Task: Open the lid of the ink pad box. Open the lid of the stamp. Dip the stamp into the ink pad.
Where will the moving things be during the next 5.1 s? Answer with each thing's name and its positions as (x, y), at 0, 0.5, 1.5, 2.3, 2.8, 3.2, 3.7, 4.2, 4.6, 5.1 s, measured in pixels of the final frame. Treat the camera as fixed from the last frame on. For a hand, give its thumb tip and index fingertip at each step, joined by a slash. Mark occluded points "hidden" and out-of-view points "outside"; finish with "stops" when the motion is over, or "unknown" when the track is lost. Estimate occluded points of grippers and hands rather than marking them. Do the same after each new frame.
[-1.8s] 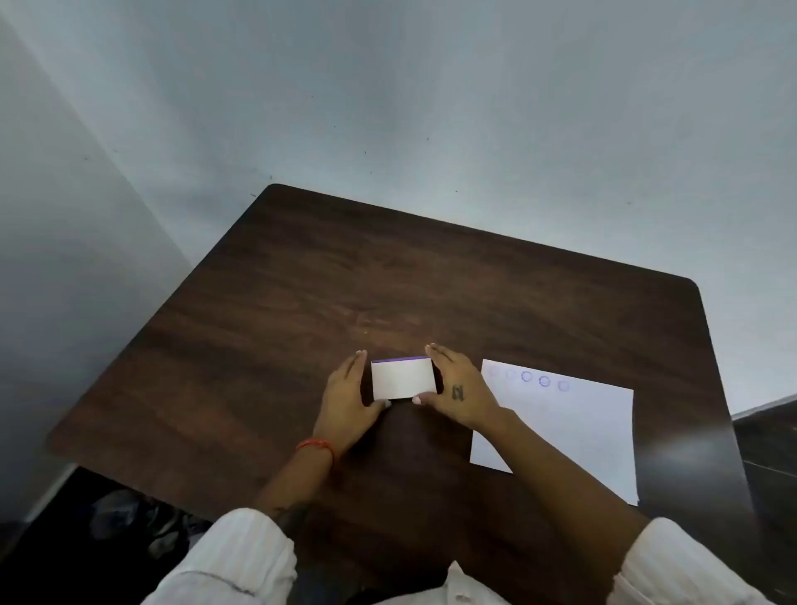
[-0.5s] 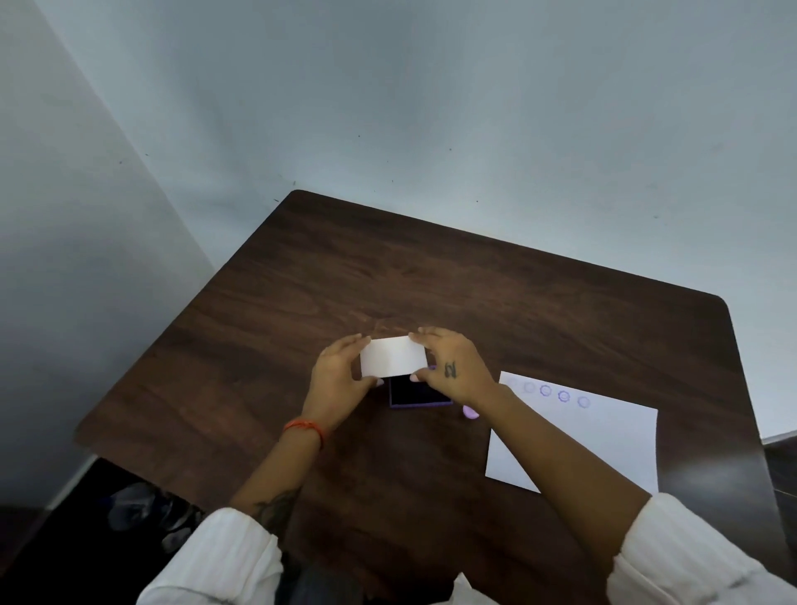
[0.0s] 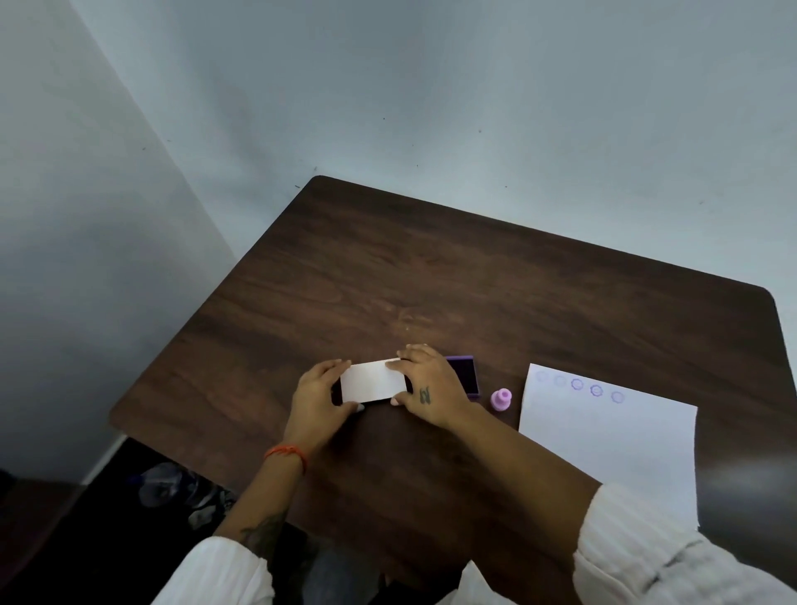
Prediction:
small pink stamp: (501, 398) (501, 398) (505, 398) (512, 396) (512, 401) (520, 399) (525, 395) (511, 382) (488, 372) (470, 360)
round pink stamp cap: (499, 404) (499, 404) (502, 404) (503, 401) (500, 405) (495, 408) (484, 424) stops
left hand: (360, 406)/(347, 359) (367, 401)/(351, 353) (503, 401)/(506, 384) (509, 407)/(505, 391) (502, 411)/(501, 392) (498, 412)/(498, 397) (484, 432)/(482, 407) (439, 397)/(432, 366) (433, 398)/(421, 348) (437, 395)/(423, 348)
right hand: (393, 398)/(390, 357) (393, 398)/(389, 353) (501, 389)/(505, 384) (510, 393)/(512, 385) (504, 400)/(506, 390) (519, 400)/(514, 387) (527, 401)/(522, 389) (511, 393)/(506, 372) (489, 378)/(484, 362) (473, 368)/(468, 351)

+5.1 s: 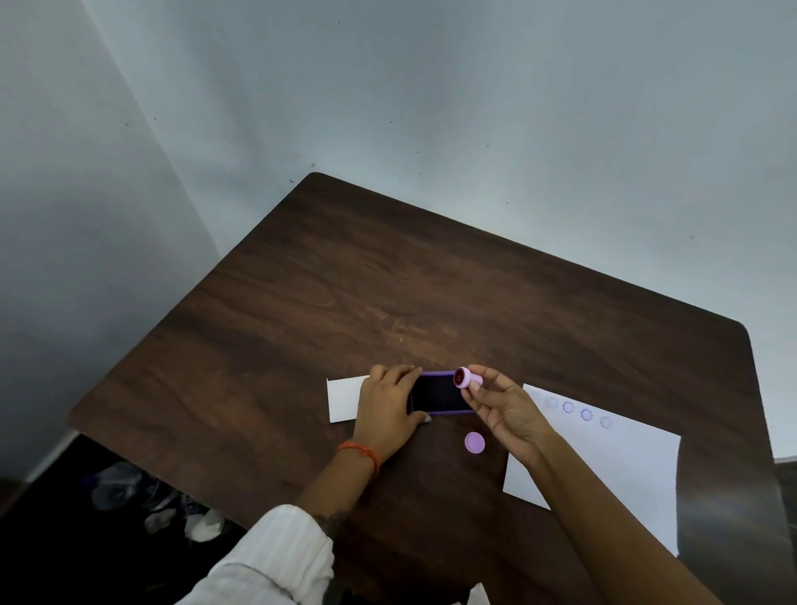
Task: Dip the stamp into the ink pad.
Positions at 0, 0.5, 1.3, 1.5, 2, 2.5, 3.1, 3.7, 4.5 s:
small pink stamp: (467, 378) (464, 377) (448, 388) (434, 392) (429, 394) (435, 394) (441, 386) (437, 391) (436, 394)
right hand: (468, 386)/(465, 369) (471, 384)/(470, 371) (452, 386)/(445, 378) (432, 389)/(426, 381) (427, 403)/(421, 381) (442, 400)/(432, 385) (443, 390)/(437, 388) (439, 384)/(434, 376) (435, 399)/(433, 379)

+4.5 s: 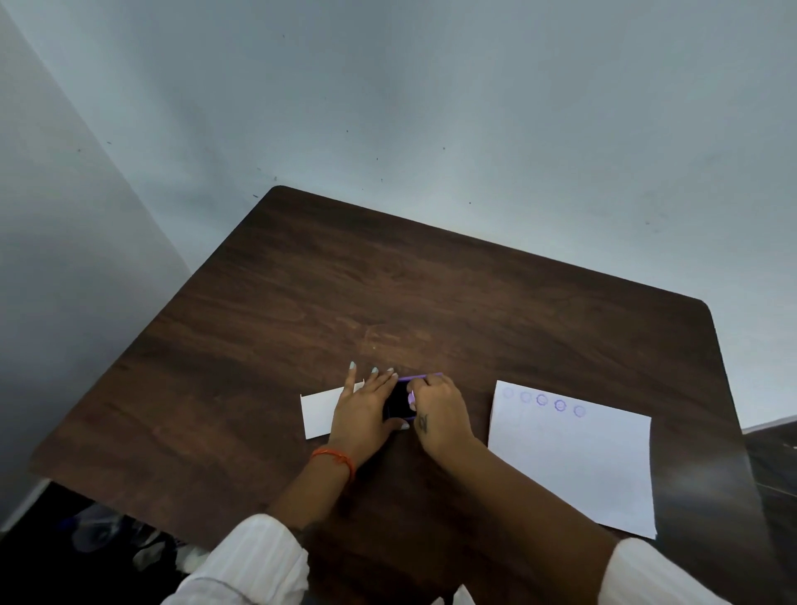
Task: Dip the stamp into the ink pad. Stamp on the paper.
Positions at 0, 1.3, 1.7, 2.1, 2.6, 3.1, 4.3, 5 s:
small pink stamp: (412, 399) (632, 436) (621, 415) (604, 410) (588, 412) (585, 411) (596, 408) (613, 458)
left hand: (407, 414)/(396, 363) (557, 458)/(557, 392) (554, 459)/(550, 392) (555, 459)/(551, 393) (556, 458)/(551, 392) (557, 458)/(548, 389) (557, 461)/(547, 391) (536, 449)/(527, 386)
right hand: (411, 405)/(408, 384) (637, 441)/(624, 431) (619, 416)/(621, 408) (603, 403)/(600, 404) (585, 413)/(586, 400) (581, 416)/(584, 401) (598, 407)/(594, 405) (613, 458)/(606, 447)

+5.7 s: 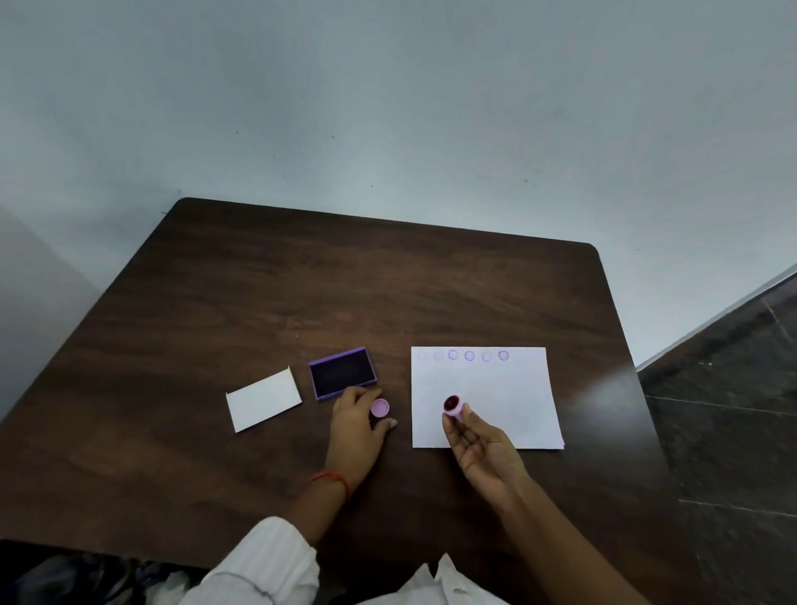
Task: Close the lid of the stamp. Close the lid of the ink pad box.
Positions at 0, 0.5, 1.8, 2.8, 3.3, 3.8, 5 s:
small pink stamp: (455, 407) (428, 401) (403, 411) (394, 405) (394, 394) (385, 397) (380, 397)
round pink stamp cap: (380, 408) (397, 405) (393, 414) (388, 409) (387, 400) (386, 402) (379, 401)
left hand: (393, 419)/(381, 386) (402, 411)/(400, 385) (400, 419)/(397, 400) (394, 415)/(392, 396) (397, 408)/(392, 393) (387, 413)/(380, 388) (259, 423)/(242, 386)
right hand: (457, 411)/(448, 402) (429, 400)/(422, 392) (401, 407)/(399, 400) (394, 398)/(395, 398) (404, 394)/(403, 390) (409, 392)/(405, 386) (292, 404)/(271, 365)

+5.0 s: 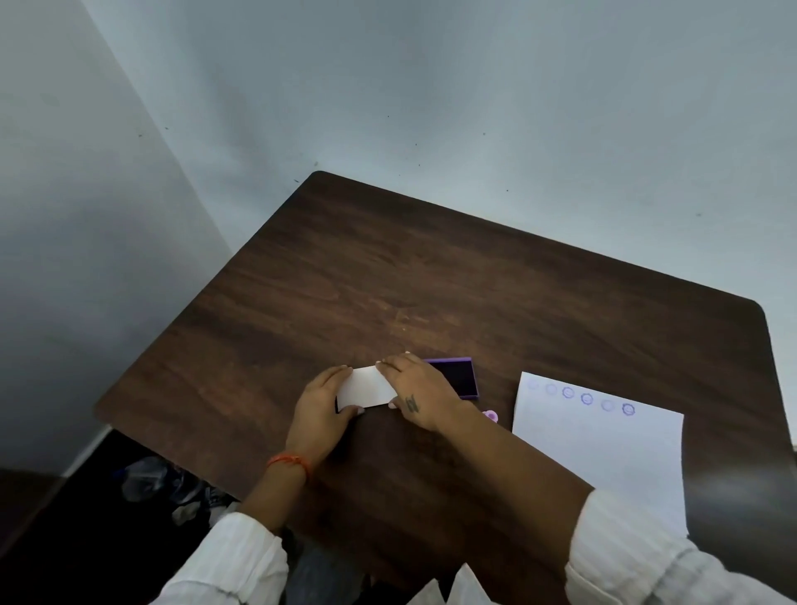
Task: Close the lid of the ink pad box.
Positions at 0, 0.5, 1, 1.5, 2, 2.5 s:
white ink pad lid: (366, 388) (431, 366) (450, 383) stops
left hand: (358, 406)/(347, 366) (415, 385)/(406, 340) (437, 399)/(427, 355) (436, 400)/(425, 357) (433, 401)/(422, 357) (433, 396)/(420, 351)
right hand: (392, 397)/(378, 353) (452, 381)/(445, 337) (469, 398)/(463, 354) stops

